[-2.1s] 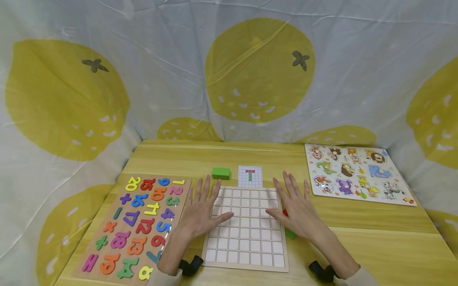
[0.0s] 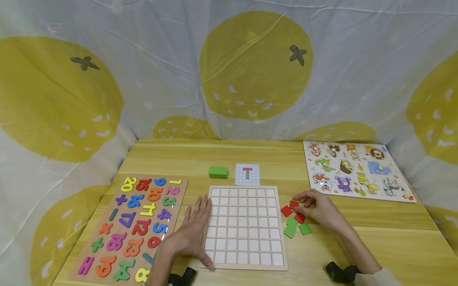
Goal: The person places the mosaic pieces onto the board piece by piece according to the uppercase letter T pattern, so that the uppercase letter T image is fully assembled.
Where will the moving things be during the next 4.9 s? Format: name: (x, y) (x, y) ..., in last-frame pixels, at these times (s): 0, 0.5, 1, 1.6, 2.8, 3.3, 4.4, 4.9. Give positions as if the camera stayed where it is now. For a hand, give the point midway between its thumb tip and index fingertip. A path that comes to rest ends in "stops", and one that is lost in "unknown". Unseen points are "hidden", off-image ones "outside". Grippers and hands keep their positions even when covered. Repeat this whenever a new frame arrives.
red square tile: (293, 204) (294, 203) (293, 203) (280, 195) (253, 202) stops
right hand: (290, 205) (290, 204) (292, 205) (278, 198) (251, 203) (249, 203) (285, 209) (284, 211)

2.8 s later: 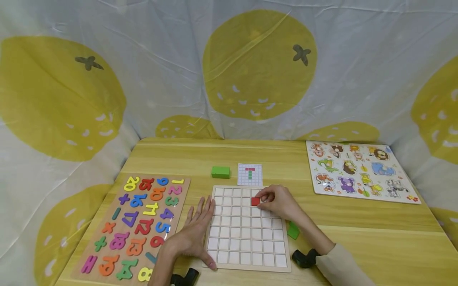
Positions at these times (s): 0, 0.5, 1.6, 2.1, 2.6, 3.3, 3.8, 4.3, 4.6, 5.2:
red square tile: (290, 212) (290, 212) (290, 212) (289, 212) (290, 211) (291, 206) (290, 200) (259, 195) (249, 201) (246, 201)
right hand: (253, 203) (252, 204) (288, 210) (287, 211) (288, 211) (289, 208) (287, 201) (258, 198) (246, 204) (243, 204)

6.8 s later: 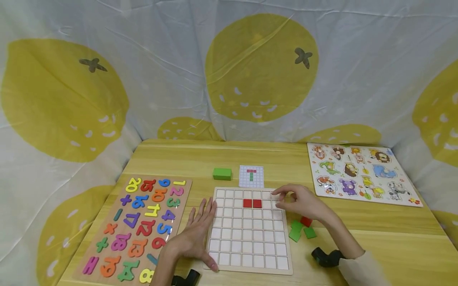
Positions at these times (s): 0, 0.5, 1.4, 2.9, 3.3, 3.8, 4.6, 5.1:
red square tile: (306, 221) (306, 221) (306, 221) (294, 201) (260, 196) (240, 201) stops
right hand: (271, 203) (300, 216) (302, 222) (290, 204) (255, 198) (233, 204) stops

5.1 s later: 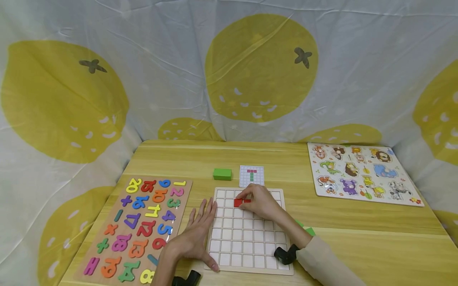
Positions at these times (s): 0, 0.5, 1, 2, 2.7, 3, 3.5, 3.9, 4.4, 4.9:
green square tile: (310, 231) (310, 231) (310, 231) (310, 231) (309, 231) (308, 228) (294, 215) (264, 212) (252, 214) (248, 213)
right hand: (233, 204) (233, 204) (270, 199) (306, 229) (305, 233) (306, 230) (291, 216) (261, 215) (248, 216) (244, 216)

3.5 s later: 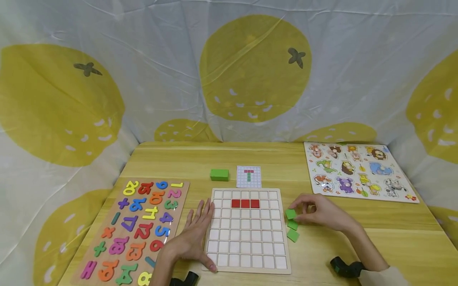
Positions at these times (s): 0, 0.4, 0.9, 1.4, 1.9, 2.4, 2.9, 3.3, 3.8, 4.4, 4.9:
green square tile: (291, 214) (261, 212) (249, 214) (245, 213) stops
right hand: (288, 215) (258, 215) (245, 217) (241, 216) (241, 216) (242, 216) (261, 208) (289, 219) (289, 224) stops

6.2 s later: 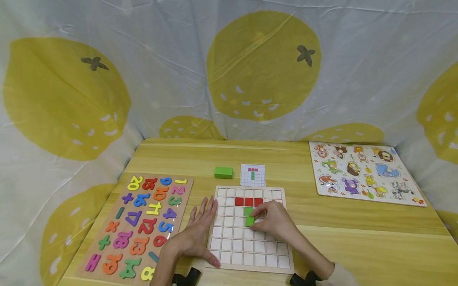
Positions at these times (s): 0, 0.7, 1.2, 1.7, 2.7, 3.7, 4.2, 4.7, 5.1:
green square tile: (296, 236) (296, 236) (296, 236) (296, 236) (296, 236) (297, 238) (300, 234) (286, 223) (256, 233)
right hand: (245, 226) (244, 226) (243, 226) (265, 218) (294, 236) (294, 239) (299, 235) (283, 226) (255, 236)

